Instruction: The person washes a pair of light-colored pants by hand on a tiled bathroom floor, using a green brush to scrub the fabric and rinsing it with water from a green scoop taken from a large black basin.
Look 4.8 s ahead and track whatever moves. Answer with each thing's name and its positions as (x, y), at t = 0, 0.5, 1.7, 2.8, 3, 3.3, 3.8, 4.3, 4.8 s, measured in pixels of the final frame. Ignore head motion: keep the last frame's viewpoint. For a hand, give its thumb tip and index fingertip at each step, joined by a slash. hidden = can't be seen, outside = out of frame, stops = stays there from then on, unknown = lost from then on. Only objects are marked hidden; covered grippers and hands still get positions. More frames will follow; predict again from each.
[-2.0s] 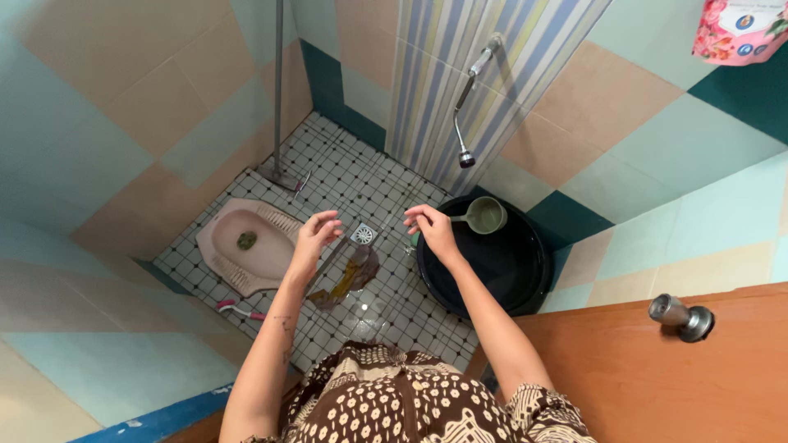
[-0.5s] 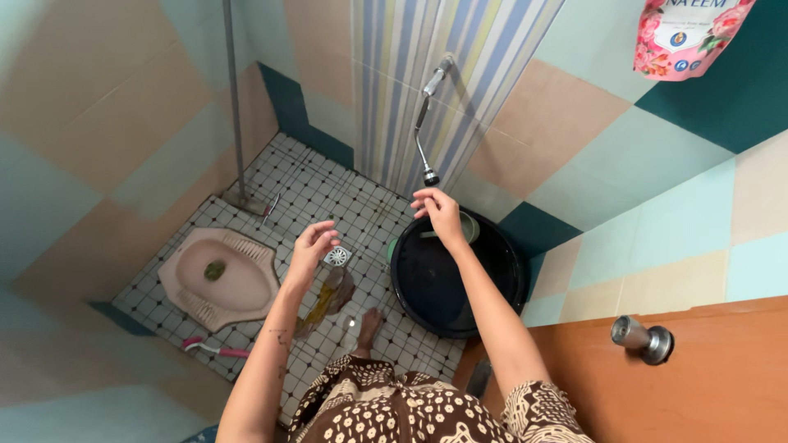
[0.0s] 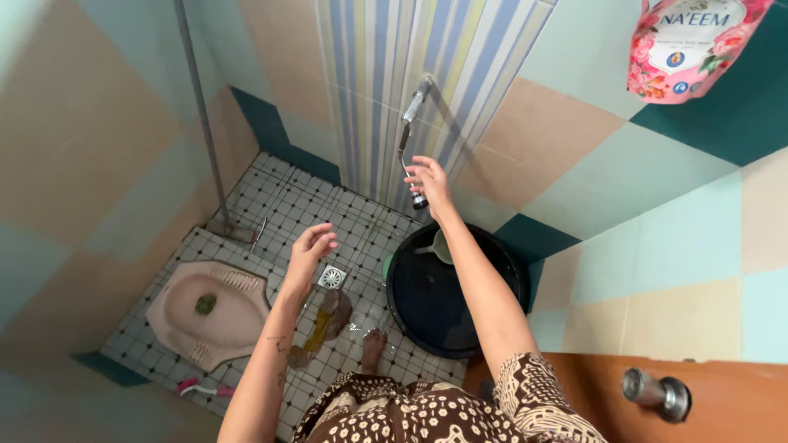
chrome faucet with flexible spout: (405, 135) (409, 127) (417, 125) (417, 125) (417, 125) (416, 136) (411, 138) (406, 117) hidden
left hand: (326, 237)/(329, 227) (326, 212)/(329, 204) (316, 222)/(318, 214) (341, 290)/(343, 284) (347, 285)/(349, 279) (355, 290)/(357, 284) (342, 293)/(344, 287) (332, 305)/(335, 298) (335, 320)/(338, 314)
right hand: (420, 169)/(416, 160) (410, 124)/(408, 136) (468, 145)/(457, 154) (433, 257)/(436, 250) (416, 249)/(418, 233) (414, 231)/(410, 217) (440, 225)/(437, 206) (426, 279)/(435, 260) (427, 275)/(440, 266)

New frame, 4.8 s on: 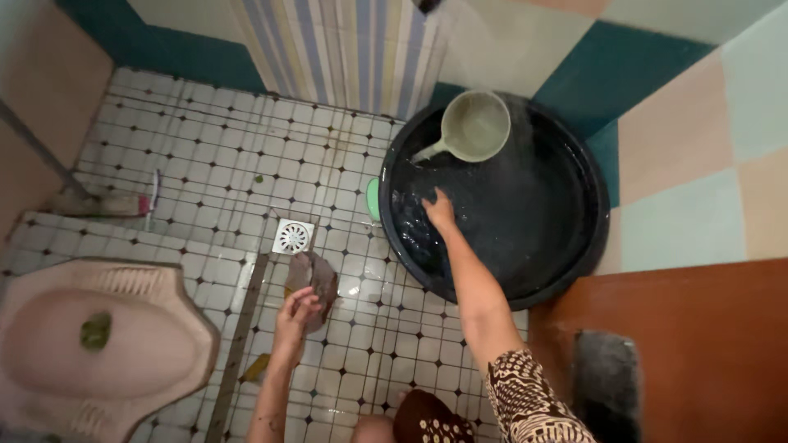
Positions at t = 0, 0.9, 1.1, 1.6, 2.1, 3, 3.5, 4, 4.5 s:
pale green water scoop: (474, 127) (473, 167) (455, 206) (436, 249) (350, 314) (353, 324) (329, 347) outside outside
stained light-colored pants: (313, 285) (313, 285) (313, 285) (313, 285) (313, 285) (273, 350) outside outside outside
left hand: (308, 299)/(310, 290) (314, 323)/(315, 312) (311, 329)/(311, 319) (312, 353)/(312, 345) (349, 320)/(347, 315) (335, 289)/(330, 280) (261, 319)/(259, 318) (79, 370)/(71, 370) (109, 342)/(101, 337)
right hand: (420, 198)/(434, 180) (463, 189)/(474, 187) (452, 218)/(456, 208) (470, 236)/(463, 246) (422, 298)/(419, 307) (405, 333)/(407, 343) (388, 339)/(390, 348) (311, 348)/(319, 357) (188, 353)/(203, 353)

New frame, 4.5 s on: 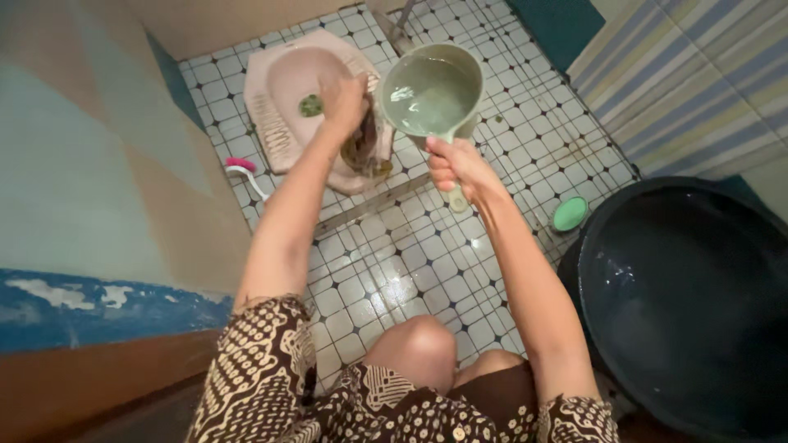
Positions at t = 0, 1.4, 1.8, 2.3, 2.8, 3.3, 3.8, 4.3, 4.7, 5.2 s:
pale green water scoop: (432, 95) (391, 61) (416, 59) (701, 247) (636, 275) (639, 205) (445, 87) (395, 5) (405, 10) outside
stained light-colored pants: (366, 139) (360, 150) (354, 142) (342, 120) (355, 125) (368, 134) (364, 134) (369, 125) (365, 124) (355, 123)
left hand: (360, 99)/(361, 91) (353, 121)/(357, 116) (340, 110)/(344, 96) (325, 88)/(325, 93) (340, 84)/(346, 85) (355, 92)/(361, 92) (348, 78)/(361, 82) (361, 69)/(367, 71) (354, 59)/(363, 62) (343, 64)/(354, 69)
right hand: (428, 140)/(435, 151) (382, 121)/(392, 114) (419, 126)/(433, 117) (644, 273)/(660, 289) (617, 271)/(599, 281) (628, 236)/(611, 247) (457, 130)/(452, 142) (397, 63)/(399, 73) stops

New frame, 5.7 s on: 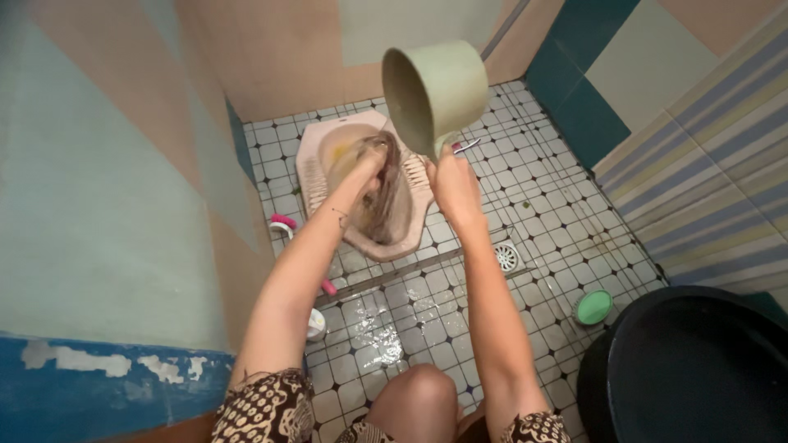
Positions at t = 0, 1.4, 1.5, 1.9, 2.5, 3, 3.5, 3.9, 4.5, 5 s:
pale green water scoop: (433, 94) (678, 385) (665, 387) (698, 366) (553, 169) (463, 107) (455, 118) (448, 110) (463, 113) (717, 316)
stained light-colored pants: (385, 188) (411, 200) (413, 199) (409, 200) (395, 201) (382, 204) (383, 200) (382, 204) (389, 189) (390, 193)
left hand: (382, 139)/(390, 144) (408, 166)/(394, 148) (410, 168)/(397, 150) (399, 164)/(399, 153) (397, 156)/(393, 155) (390, 167)/(389, 159) (386, 175)/(384, 166) (384, 174)/(386, 166) (391, 148)/(390, 142) (392, 127)/(398, 120)
right hand: (426, 163)/(442, 154) (654, 402)/(650, 412) (640, 394)/(632, 404) (686, 394)/(668, 400) (548, 238)/(548, 250) (462, 172)/(465, 177) (446, 178)/(458, 173) (442, 180)/(455, 168) (456, 181)/(473, 176) (651, 349)/(657, 361)

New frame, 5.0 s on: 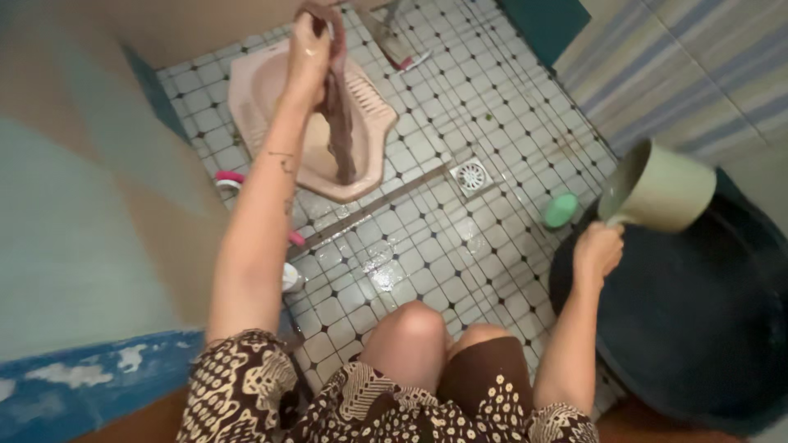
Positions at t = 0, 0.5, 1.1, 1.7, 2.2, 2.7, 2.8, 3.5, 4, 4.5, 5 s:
pale green water scoop: (659, 187) (638, 280) (624, 279) (634, 267) (648, 240) stops
stained light-colored pants: (337, 105) (420, 112) (560, 161) (482, 232) (487, 218) stops
round metal drain cover: (472, 176) (472, 176) (472, 176) (472, 176) (472, 176) (471, 171) (471, 172) (474, 173) (481, 159) (457, 120) (437, 151)
left hand: (327, 27)/(332, 17) (429, 23)/(413, 50) (562, 118)/(566, 110) (413, 244)/(417, 247) (458, 187)/(457, 188) (461, 178)/(452, 165) (457, 175)/(454, 167) (460, 167)/(447, 166) (471, 156)/(467, 158) (431, 135)/(431, 132) (420, 166)/(420, 164)
right hand: (603, 223)/(608, 233) (605, 300)/(613, 308) (595, 298)/(607, 308) (614, 281)/(624, 287) (572, 207)/(611, 193) (573, 204)/(607, 184) (572, 205)/(606, 183) (573, 204)/(605, 182) (577, 204)/(609, 181) (611, 224)/(658, 223) (605, 251)/(601, 254)

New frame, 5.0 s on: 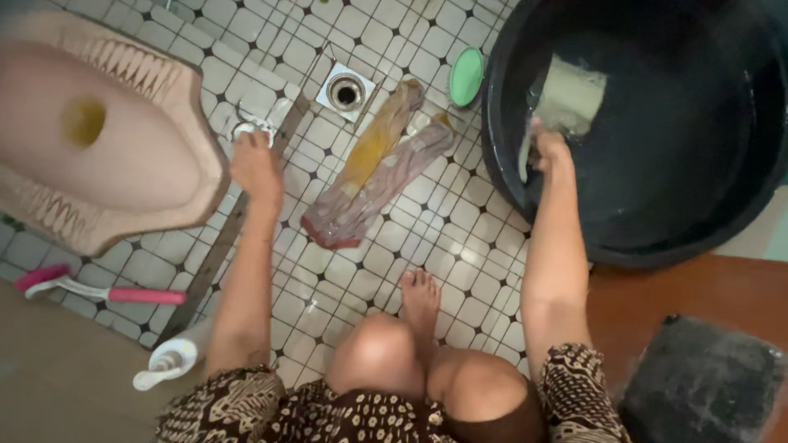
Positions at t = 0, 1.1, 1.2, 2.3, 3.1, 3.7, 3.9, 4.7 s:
pale green water scoop: (569, 98) (525, 90) (508, 85) (542, 45) (588, 72) outside outside (445, 85)
stained light-colored pants: (376, 166) (376, 166) (376, 166) (375, 154) (371, 162) (381, 167) (374, 168) (348, 168)
left hand: (264, 139)/(262, 137) (408, 176)/(405, 176) (399, 181)/(392, 182) (371, 171)/(368, 172) (447, 124)/(449, 114) (447, 123)/(450, 108) (440, 133)/(446, 120) (398, 159)/(404, 137)
right hand: (524, 127)/(522, 132) (469, 158)/(476, 157) (462, 157)/(468, 151) (493, 131)/(512, 132) (566, 103)/(552, 99) (571, 16)/(569, 15) (544, 39)/(542, 23) (398, 151)/(399, 142)

